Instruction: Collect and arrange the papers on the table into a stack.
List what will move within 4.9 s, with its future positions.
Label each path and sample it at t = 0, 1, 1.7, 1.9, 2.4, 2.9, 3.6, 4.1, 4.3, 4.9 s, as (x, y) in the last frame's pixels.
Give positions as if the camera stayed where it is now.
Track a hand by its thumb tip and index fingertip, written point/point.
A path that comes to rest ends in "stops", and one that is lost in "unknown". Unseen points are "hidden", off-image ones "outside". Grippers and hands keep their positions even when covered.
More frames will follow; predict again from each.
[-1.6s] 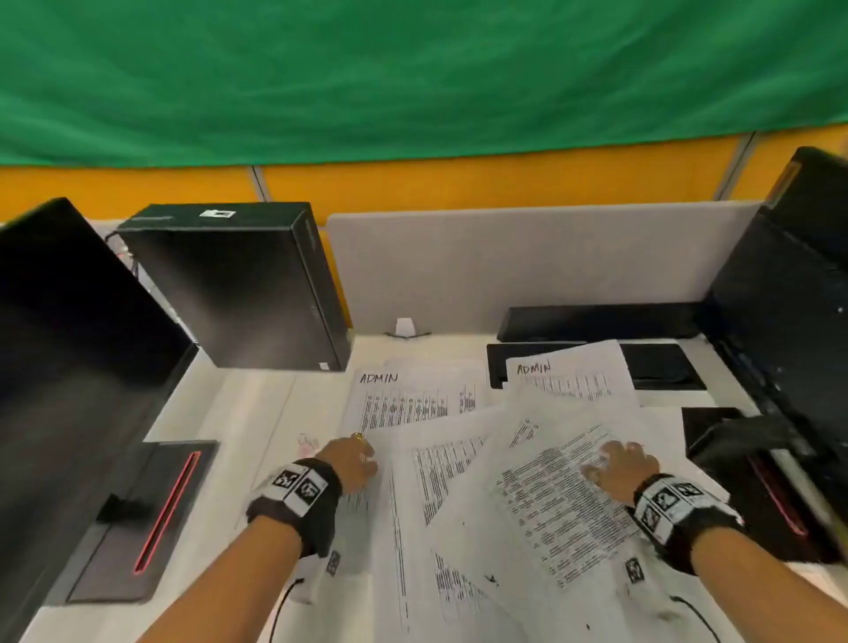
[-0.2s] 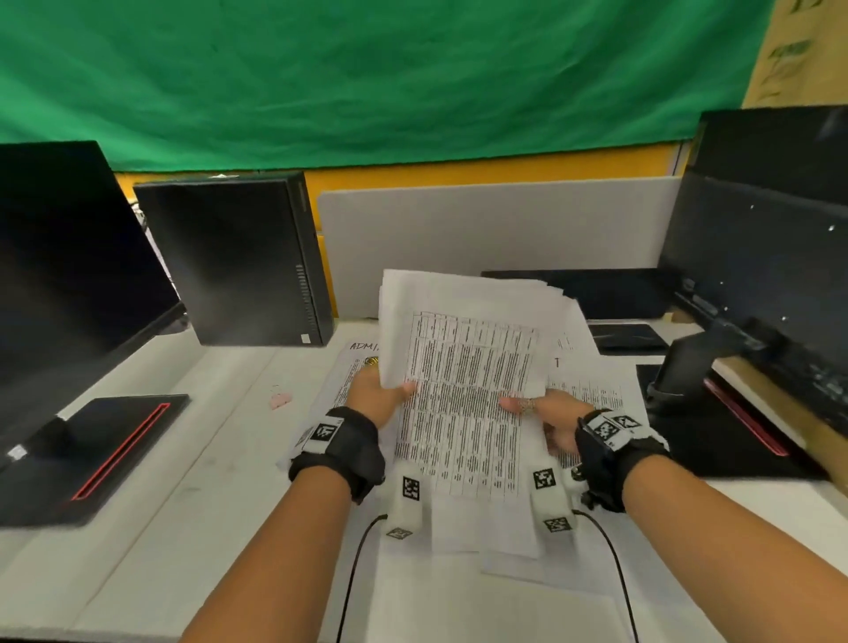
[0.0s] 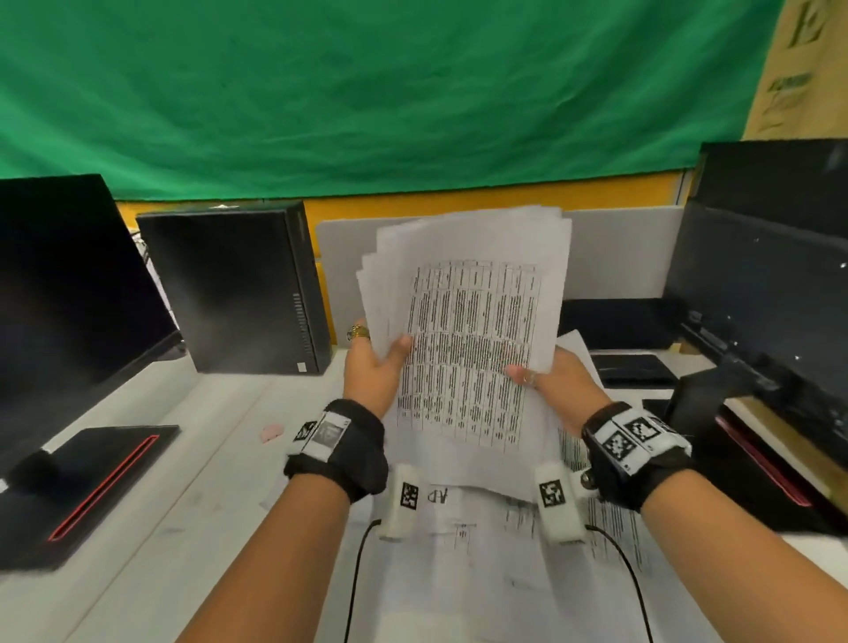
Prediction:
stack of printed papers: (466, 347) (586, 384) (539, 492) (561, 458) (536, 322) (487, 367) (547, 457) (549, 475) (563, 453) (591, 361)
printed sheets marked ADMIN: (374, 417) (374, 417) (374, 417) (374, 417) (374, 417) (384, 430) (399, 448) (423, 460) (422, 454) (454, 468)
left hand: (409, 333)/(391, 317) (463, 459)/(420, 429) (441, 500)/(430, 462) (472, 522)/(436, 459) (451, 338)/(437, 308) (401, 366)/(399, 351) (356, 455)/(311, 445) (384, 467)/(334, 442) (384, 461)/(346, 453) (399, 467)/(382, 463)
right hand: (506, 367)/(505, 346) (630, 380)/(638, 367) (574, 479)/(594, 474) (602, 438)/(606, 430) (588, 336)/(593, 290) (543, 378)/(543, 344) (601, 433)/(601, 439) (592, 454)/(586, 454) (610, 439)/(601, 430) (652, 355)/(639, 330)

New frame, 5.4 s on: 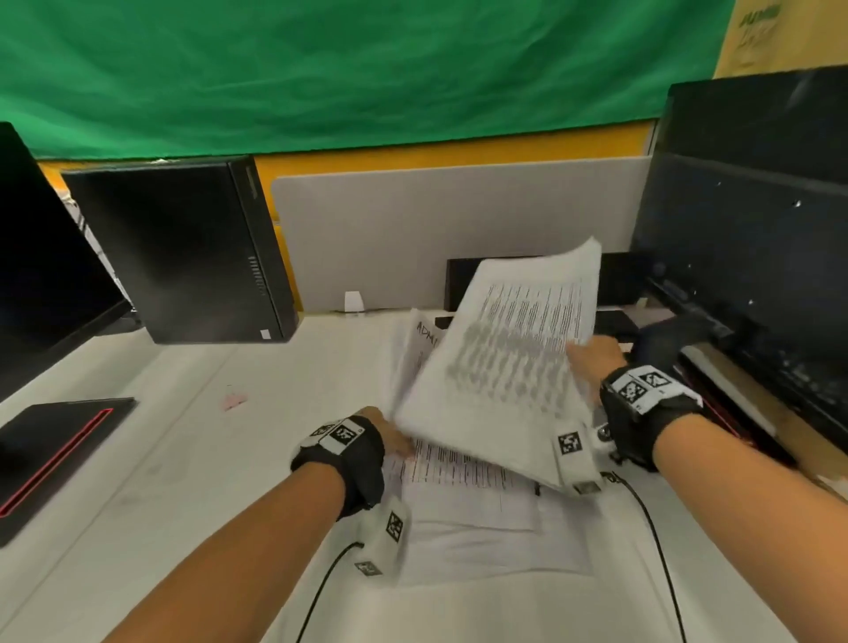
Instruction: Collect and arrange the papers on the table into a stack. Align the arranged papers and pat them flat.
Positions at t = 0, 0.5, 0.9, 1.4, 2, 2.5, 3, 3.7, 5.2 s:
stack of printed papers: (510, 358) (475, 431) (458, 330) (451, 298) (451, 329) (425, 254) (401, 251) (401, 256) (363, 284)
left hand: (419, 453)/(384, 437) (438, 415)/(409, 415) (396, 342)/(378, 337) (359, 286)/(344, 266) (361, 322)/(360, 303) (344, 256)/(341, 244) (319, 230)/(305, 215) (323, 276)/(303, 254) (234, 272)/(217, 264)
right hand: (574, 344)/(565, 348) (511, 408)/(528, 399) (508, 329)/(561, 249) (516, 285)/(525, 246) (530, 296)/(535, 267) (493, 260)/(498, 232) (459, 243)/(462, 215) (465, 235)/(468, 204) (470, 287)/(481, 272)

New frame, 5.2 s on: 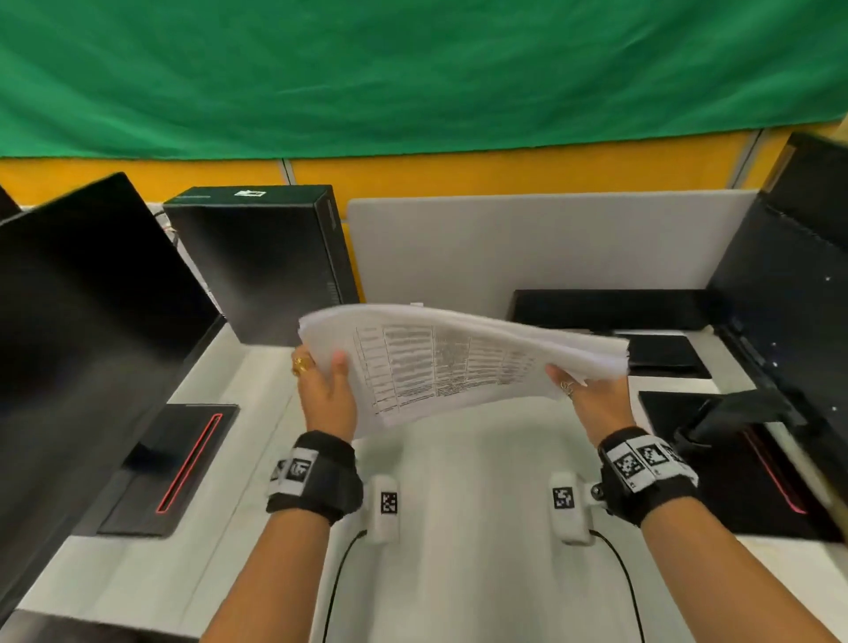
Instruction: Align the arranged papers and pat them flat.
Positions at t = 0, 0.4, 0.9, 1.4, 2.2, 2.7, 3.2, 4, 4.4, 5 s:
stack of printed papers: (453, 362) (459, 405) (464, 401) (472, 423) (474, 416) (468, 420) (461, 421) (472, 384) (445, 365) (455, 375)
left hand: (342, 353)/(326, 341) (361, 399)/(354, 395) (349, 397)/(351, 390) (356, 372)/(352, 383) (373, 408)/(363, 392) (375, 410)/(360, 393) (371, 410)/(362, 391) (447, 346)/(445, 321) (367, 327)/(375, 325) (380, 367)/(376, 359)
right hand: (551, 367)/(561, 347) (544, 409)/(548, 397) (555, 420)/(566, 395) (568, 424)/(573, 399) (605, 364)/(588, 364) (584, 360)/(584, 381) (595, 371)/(581, 372) (512, 336)/(512, 324) (527, 318)/(539, 303) (519, 341)/(530, 327)

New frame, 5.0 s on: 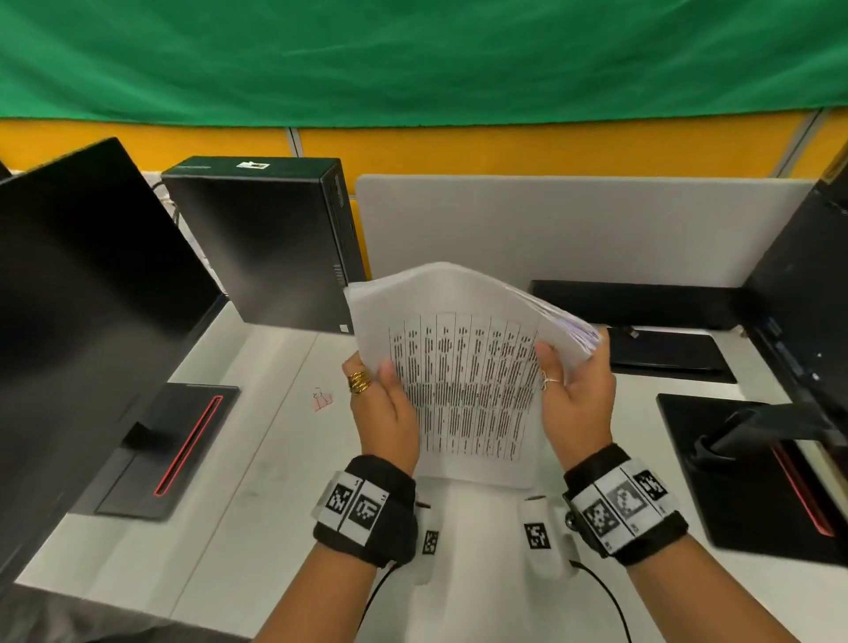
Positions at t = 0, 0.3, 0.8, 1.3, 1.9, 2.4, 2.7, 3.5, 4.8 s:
stack of printed papers: (466, 378) (468, 368) (473, 384) (472, 391) (480, 398) (471, 395) (470, 382) (478, 394) (457, 452)
left hand: (385, 363)/(380, 355) (400, 381)/(394, 365) (375, 330)/(383, 319) (364, 316)/(369, 316) (382, 337)/(384, 318) (363, 334)/(368, 327) (366, 336)/(369, 330) (382, 333)/(381, 324) (377, 351)/(369, 333)
right hand: (539, 344)/(553, 331) (530, 369)/(538, 348) (551, 347)/(568, 311) (589, 298)/(568, 307) (585, 295)/(584, 304) (532, 325)/(565, 306) (544, 330)/(565, 322) (552, 350)/(588, 321) (510, 347)/(506, 331)

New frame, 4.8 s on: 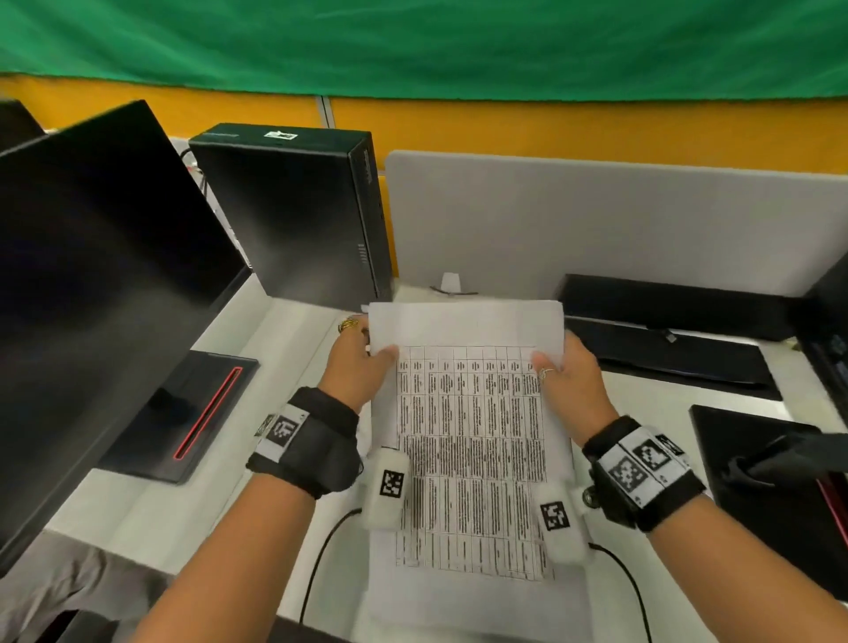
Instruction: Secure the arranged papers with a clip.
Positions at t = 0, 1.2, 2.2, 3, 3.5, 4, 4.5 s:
stack of printed papers: (472, 453) (413, 527) (437, 516) (437, 517) (440, 515) (467, 467) (556, 475)
pink binder clip: hidden (333, 388) (413, 375) (406, 386) (403, 389) (433, 344) (517, 358)
left hand: (395, 342)/(388, 322) (349, 428)/(331, 412) (393, 415)/(388, 394) (394, 414)/(387, 395) (396, 413)/(388, 394) (422, 370)/(416, 356) (505, 405)/(503, 408)
right hand: (537, 348)/(534, 330) (332, 371)/(326, 364) (415, 370)/(419, 363) (402, 383)/(404, 373) (408, 392)/(400, 367) (530, 377)/(538, 381) (625, 402)/(633, 388)

